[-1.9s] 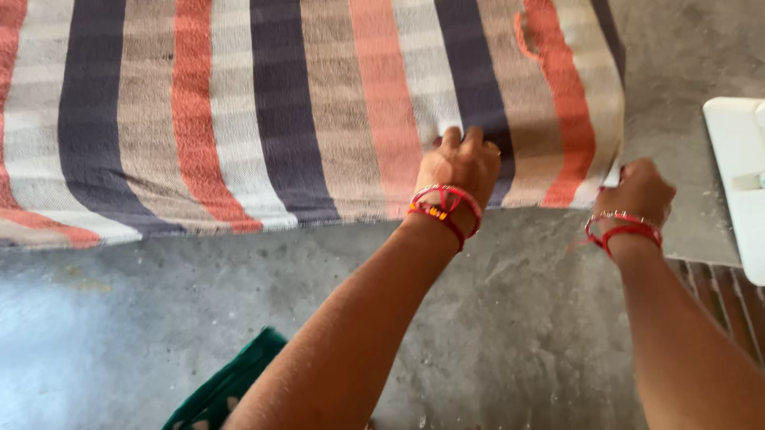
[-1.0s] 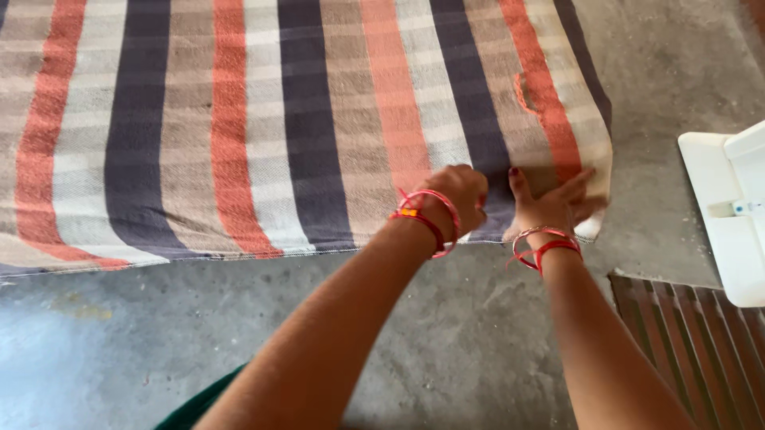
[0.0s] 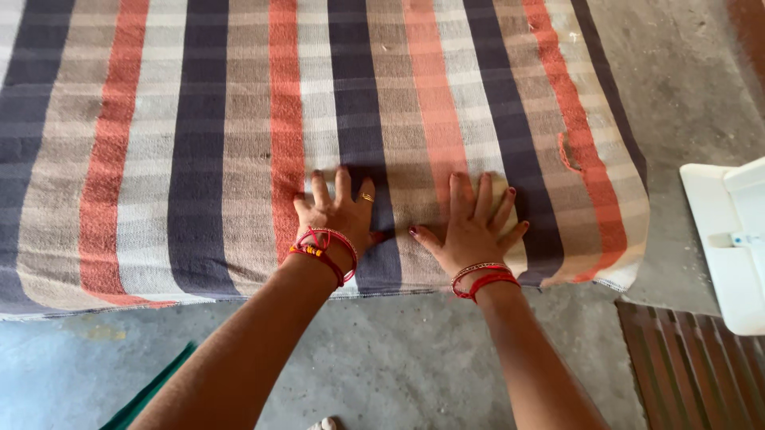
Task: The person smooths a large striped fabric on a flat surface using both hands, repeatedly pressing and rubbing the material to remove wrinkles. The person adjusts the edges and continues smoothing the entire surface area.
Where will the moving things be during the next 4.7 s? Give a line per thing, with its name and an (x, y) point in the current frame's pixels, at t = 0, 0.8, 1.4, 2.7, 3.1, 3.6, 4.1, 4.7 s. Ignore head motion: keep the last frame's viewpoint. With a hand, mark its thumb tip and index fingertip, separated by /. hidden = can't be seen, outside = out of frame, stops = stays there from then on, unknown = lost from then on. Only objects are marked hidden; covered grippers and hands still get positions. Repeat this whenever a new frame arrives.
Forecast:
large striped fabric sheet: (317, 149) (311, 139) (287, 141) (263, 145) (251, 140) (252, 131) (284, 107) (304, 85)
left hand: (381, 240)/(370, 177) (311, 201)/(310, 171) (268, 184)/(268, 157) (219, 177)/(227, 162) (212, 187)/(217, 146) (217, 169)/(214, 162) (238, 169)/(247, 147) (241, 148)/(245, 110)
right hand: (412, 234)/(458, 170) (382, 210)/(402, 170) (342, 187)/(358, 135) (306, 193)/(311, 188) (286, 185)/(288, 134) (281, 163)/(296, 118) (312, 200)/(315, 171) (307, 183)/(326, 121)

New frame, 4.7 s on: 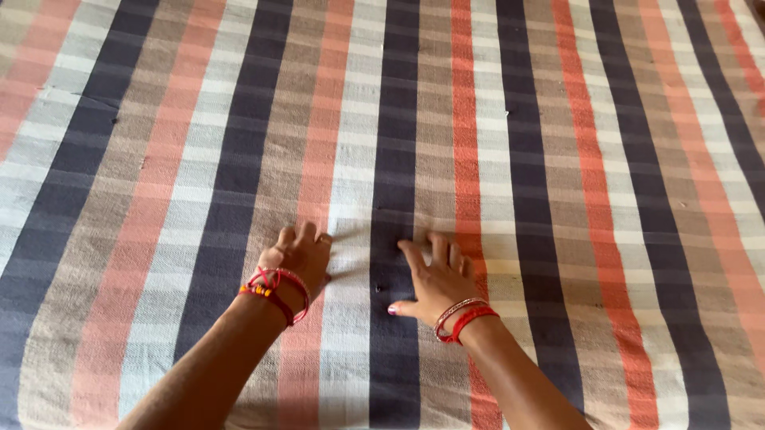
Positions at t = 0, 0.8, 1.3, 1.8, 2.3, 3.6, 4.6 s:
large striped fabric sheet: (382, 215) (376, 231) (387, 214) (390, 220) (368, 222) (324, 216) (312, 235)
left hand: (323, 282)/(323, 242) (334, 283)/(327, 232) (353, 286)/(328, 237) (299, 286)/(319, 222) (291, 270)/(288, 199) (281, 307)/(275, 245) (262, 298)/(256, 234)
right hand: (392, 313)/(404, 246) (390, 256)/(410, 235) (389, 299)/(388, 246) (373, 304)/(389, 229) (371, 311)/(377, 261) (327, 271)/(333, 266) (302, 308)/(304, 276)

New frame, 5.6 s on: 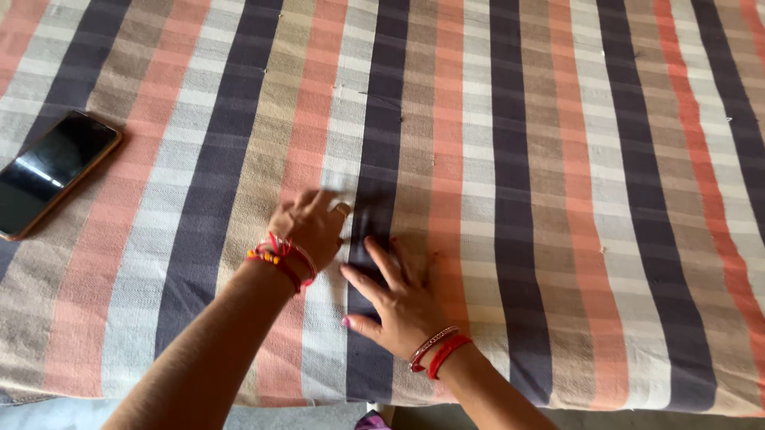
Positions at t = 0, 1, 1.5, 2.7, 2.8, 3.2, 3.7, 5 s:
large striped fabric sheet: (388, 201) (399, 215) (406, 202) (454, 214) (471, 213) (506, 217) (489, 225) (463, 258)
left hand: (343, 236)/(347, 207) (363, 228)/(357, 183) (352, 230)/(347, 216) (310, 196)/(305, 167) (292, 208)/(291, 167) (316, 223)/(295, 173) (307, 221)/(282, 178) (282, 251)/(283, 256)
right hand: (345, 324)/(346, 270) (394, 224)/(422, 177) (371, 255)/(392, 209) (390, 210)/(391, 177) (408, 203)/(427, 163) (361, 199)/(377, 161) (305, 247)/(313, 183) (256, 308)/(274, 244)

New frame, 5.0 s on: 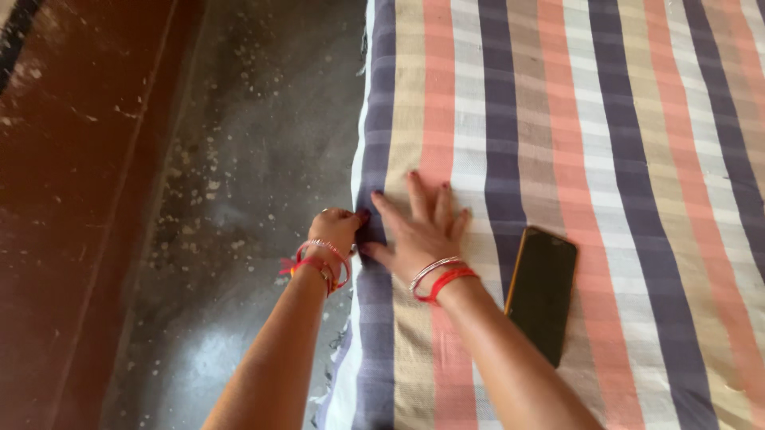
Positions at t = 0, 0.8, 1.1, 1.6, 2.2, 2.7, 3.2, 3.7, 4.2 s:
large striped fabric sheet: (556, 209) (611, 229) (624, 233) (628, 217) (621, 211) (623, 206) (638, 209) (650, 202) (650, 207)
left hand: (362, 213)/(359, 219) (390, 236)/(382, 242) (414, 204)/(407, 212) (424, 211)/(415, 215) (426, 208)/(422, 207) (424, 185)/(419, 187) (422, 206)/(422, 205) (452, 198)/(438, 203) (446, 186)/(442, 187)
right hand: (371, 255)/(381, 199) (417, 267)/(422, 223) (456, 200)/(490, 158) (477, 191)/(479, 191) (483, 166)/(485, 166) (469, 174)/(472, 174) (476, 167)/(471, 166) (491, 175)/(501, 153) (505, 170)/(505, 166)

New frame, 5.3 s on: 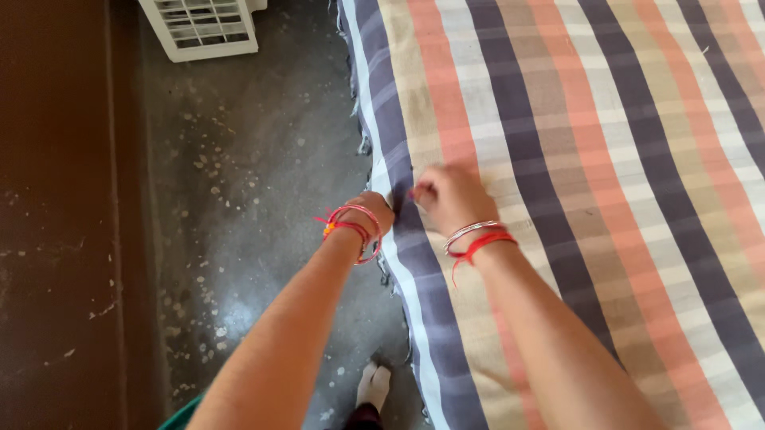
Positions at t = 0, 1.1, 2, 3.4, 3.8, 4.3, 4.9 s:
large striped fabric sheet: (574, 209) (574, 212) (571, 210) (564, 212) (561, 216) (545, 203) (520, 196)
left hand: (388, 210)/(378, 210) (377, 202)/(356, 202) (368, 189)/(357, 189) (394, 206)/(387, 206) (414, 162)/(394, 160) (374, 195)/(371, 193) (366, 133)/(331, 112)
right hand: (415, 194)/(423, 192) (416, 196)/(413, 194) (420, 186)/(412, 175) (444, 181)/(456, 160) (436, 174)/(447, 156) (420, 190)/(418, 186) (391, 148)/(412, 119)

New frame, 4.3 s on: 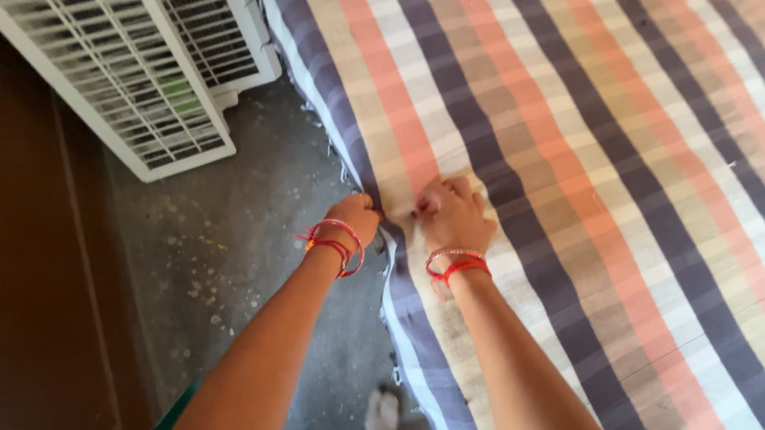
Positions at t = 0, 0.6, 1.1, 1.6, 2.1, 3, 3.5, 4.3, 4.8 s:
large striped fabric sheet: (556, 203) (529, 198) (530, 203) (526, 210) (515, 217) (541, 233) (530, 239) (531, 253) (562, 272)
left hand: (378, 214)/(374, 211) (361, 151)/(323, 135) (349, 169)/(343, 181) (297, 199)/(289, 208) (307, 187)/(301, 189) (409, 237)/(402, 193) (414, 283)/(422, 233) (392, 290)/(399, 257) (451, 283)/(452, 243)
right hand: (426, 206)/(423, 203) (390, 166)/(407, 132) (375, 186)/(376, 144) (403, 170)/(422, 132) (385, 190)/(403, 144) (443, 233)/(465, 181) (441, 260)/(459, 211) (404, 285)/(405, 242) (457, 281)/(467, 238)

